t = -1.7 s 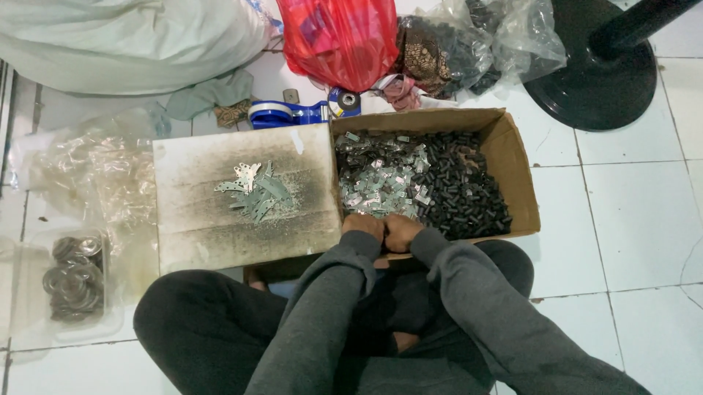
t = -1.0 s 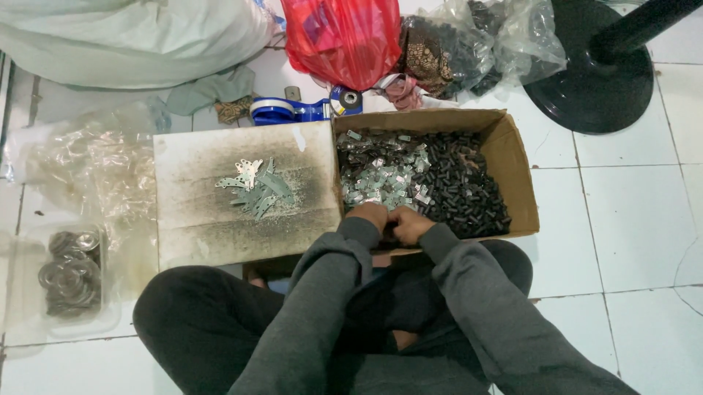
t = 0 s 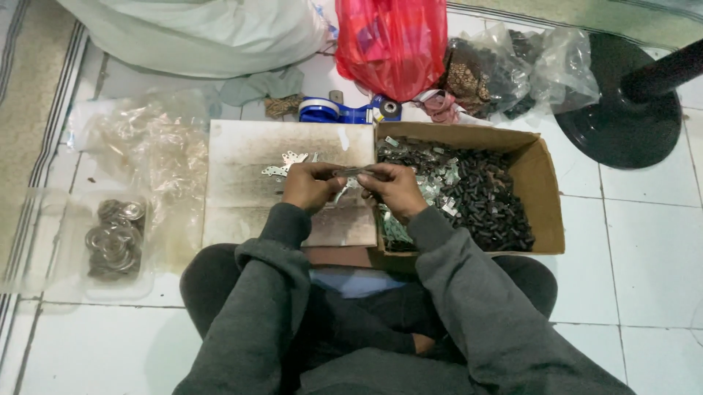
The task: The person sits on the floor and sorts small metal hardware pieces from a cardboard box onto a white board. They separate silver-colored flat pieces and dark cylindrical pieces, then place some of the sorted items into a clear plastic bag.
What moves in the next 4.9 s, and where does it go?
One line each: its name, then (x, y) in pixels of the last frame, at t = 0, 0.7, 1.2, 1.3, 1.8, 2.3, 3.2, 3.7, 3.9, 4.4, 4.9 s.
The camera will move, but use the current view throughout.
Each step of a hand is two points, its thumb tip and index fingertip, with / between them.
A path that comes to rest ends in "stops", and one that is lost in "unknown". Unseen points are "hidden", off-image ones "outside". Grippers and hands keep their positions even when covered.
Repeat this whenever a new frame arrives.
pile of flat silver metal pieces: (292, 167) (292, 167) (292, 167) (292, 167) (292, 167) (292, 167) (292, 167) (292, 167) (292, 167) (298, 175) (303, 182)
handful of flat silver metal pieces: hidden hidden hidden hidden hidden hidden hidden (427, 211) (407, 190) (313, 171) hidden
left hand: (345, 182)/(340, 169) (273, 180)/(273, 172) (387, 209)/(391, 199) (400, 229)/(398, 226) (405, 239)/(398, 240) (400, 234)/(394, 240) (401, 232)/(400, 240) (421, 216)/(420, 205) (403, 196)/(401, 181) (304, 177)/(307, 163) (285, 210)/(282, 151)
right hand: (360, 179)/(362, 169) (323, 177)/(312, 162) (410, 203)/(412, 197) (412, 225)/(413, 217) (408, 239)/(406, 236) (408, 244)/(405, 246) (419, 237)/(409, 232) (430, 211)/(429, 209) (413, 186)/(407, 183) (320, 170)/(322, 162) (320, 186)/(316, 161)

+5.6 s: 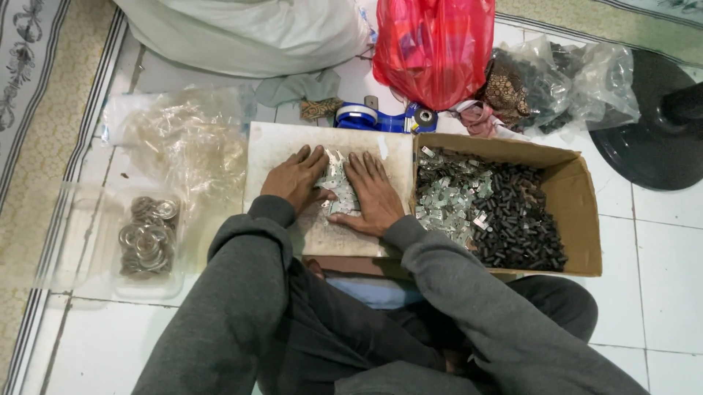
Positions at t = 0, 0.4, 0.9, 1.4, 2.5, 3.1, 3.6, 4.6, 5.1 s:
left hand: (331, 197)/(327, 158) (326, 204)/(335, 159) (408, 215)/(416, 200) (437, 241)/(434, 245) (429, 234)/(425, 231) (433, 232)/(428, 241) (435, 231)/(436, 235) (444, 239)/(431, 245) (446, 236)/(446, 236)
right hand: (328, 221)/(341, 163) (338, 197)/(334, 182) (457, 189)/(455, 185) (439, 259)/(434, 240) (446, 262)/(450, 255) (447, 250)/(441, 243) (449, 241)/(448, 233) (446, 242)/(427, 242) (452, 246)/(450, 234)

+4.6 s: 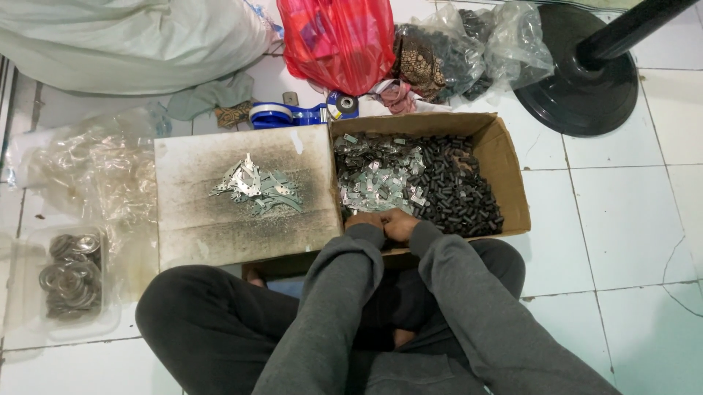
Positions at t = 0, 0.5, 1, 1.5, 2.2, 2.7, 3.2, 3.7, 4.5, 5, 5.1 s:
handful of flat silver metal pieces: (386, 228) (387, 228) (379, 210) (349, 193) (244, 183) hidden hidden hidden hidden hidden hidden
left hand: (384, 225)/(374, 233) (379, 221)/(379, 222) (375, 223)/(374, 203) (354, 201)/(349, 186) (225, 205)/(229, 171) (235, 235)/(221, 173) (233, 218)/(239, 172) (244, 227)/(225, 173) (227, 208)/(224, 174) (240, 223)/(226, 181) (241, 226)/(228, 179)
right hand: (383, 228)/(367, 230) (384, 231)/(383, 219) (385, 219)/(386, 204) (360, 199)/(363, 183) (267, 191)/(260, 182) (262, 241)/(261, 167) (241, 226)/(239, 172) (250, 229)/(255, 176) stops

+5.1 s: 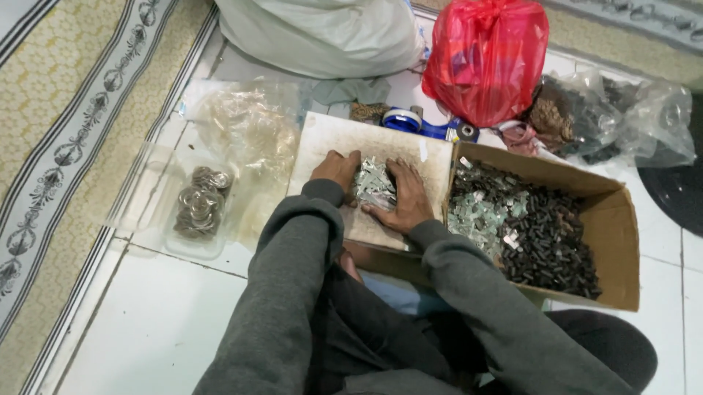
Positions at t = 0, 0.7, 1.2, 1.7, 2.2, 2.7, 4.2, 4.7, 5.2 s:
pile of flat silver metal pieces: (376, 183) (374, 184) (374, 184) (374, 184) (374, 184) (374, 184) (374, 184) (365, 180) (364, 191)
small clear plastic bag: hidden (275, 169) (267, 182) (262, 191) (256, 192) (279, 139) (352, 171) (345, 163) (336, 165)
left hand: (352, 206)/(355, 161) (283, 162)/(259, 147) (265, 163)/(263, 162) (243, 155)/(242, 158) (237, 151)/(237, 148) (264, 117)/(248, 122) (328, 155)/(327, 147) (332, 165)/(346, 160) (341, 162)/(354, 155)
right hand: (364, 208)/(386, 164) (298, 175)/(289, 161) (266, 181)/(266, 157) (268, 187)/(268, 169) (284, 168)/(274, 149) (297, 180)/(299, 172) (372, 155)/(371, 159) (345, 193)/(362, 151) (368, 175)/(373, 177)

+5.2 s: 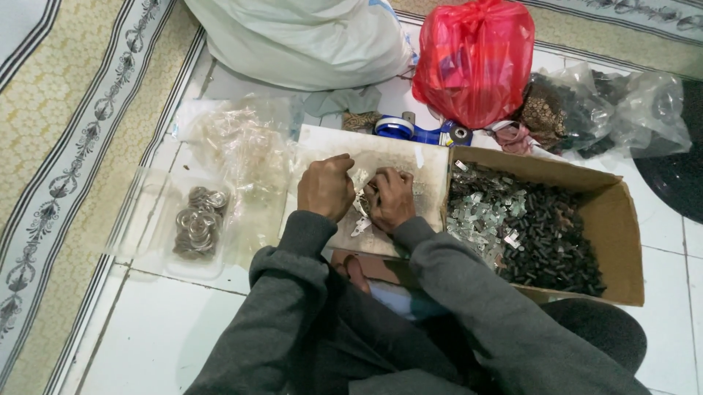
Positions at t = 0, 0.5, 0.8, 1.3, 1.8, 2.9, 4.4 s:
pile of flat silver metal pieces: (365, 204) (375, 209) (375, 209) (375, 209) (375, 209) (372, 197) (388, 213)
small clear plastic bag: (335, 180) (315, 178) (312, 179) (314, 183) (312, 185) (311, 179) (314, 187)
handful of flat silver metal pieces: (373, 194) (396, 177) (410, 171) (392, 162) hidden hidden hidden
left hand: (340, 177)/(352, 169) (344, 177)/(353, 165) (352, 180)/(358, 166) (369, 179)/(372, 161) (369, 177)/(371, 159) (347, 171)/(352, 149) (373, 182)/(377, 161)
right hand: (368, 187)/(373, 189) (403, 158)/(393, 158) (419, 157)/(408, 149) (414, 138)/(400, 146) (410, 149)/(391, 144) (365, 191)/(375, 180) (462, 119)/(432, 114)

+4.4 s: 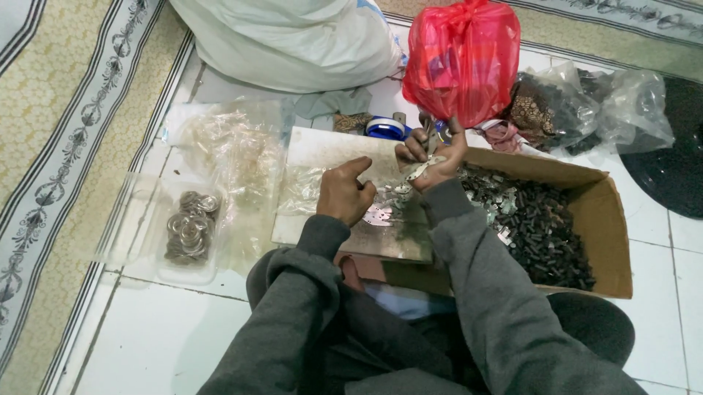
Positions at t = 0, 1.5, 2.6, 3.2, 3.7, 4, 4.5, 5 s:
pile of flat silver metal pieces: (387, 205) (387, 205) (387, 205) (366, 194) (345, 187) (360, 202) (375, 210) (375, 210)
small clear plastic bag: (308, 189) (309, 189) (311, 190) (290, 172) (284, 174) (291, 184) (300, 184) (299, 185)
handful of flat silver metal pieces: (426, 156) (400, 163) (390, 168) hidden hidden hidden hidden hidden
handful of flat silver metal pieces: hidden hidden hidden hidden hidden (374, 189) (380, 189) (396, 180)
left hand: (366, 182)/(371, 161) (378, 189)/(374, 161) (379, 189)/(377, 161) (329, 165)/(332, 134) (315, 157)/(320, 122) (347, 170)/(351, 137) (360, 176)/(364, 147) (361, 181)/(366, 152)
right hand: (453, 118)/(423, 114) (408, 140)/(405, 150) (404, 143)/(398, 160) (372, 196)/(388, 162) (351, 199)/(363, 173) (362, 184)/(372, 180) (371, 170)/(380, 184) (410, 138)/(400, 170)

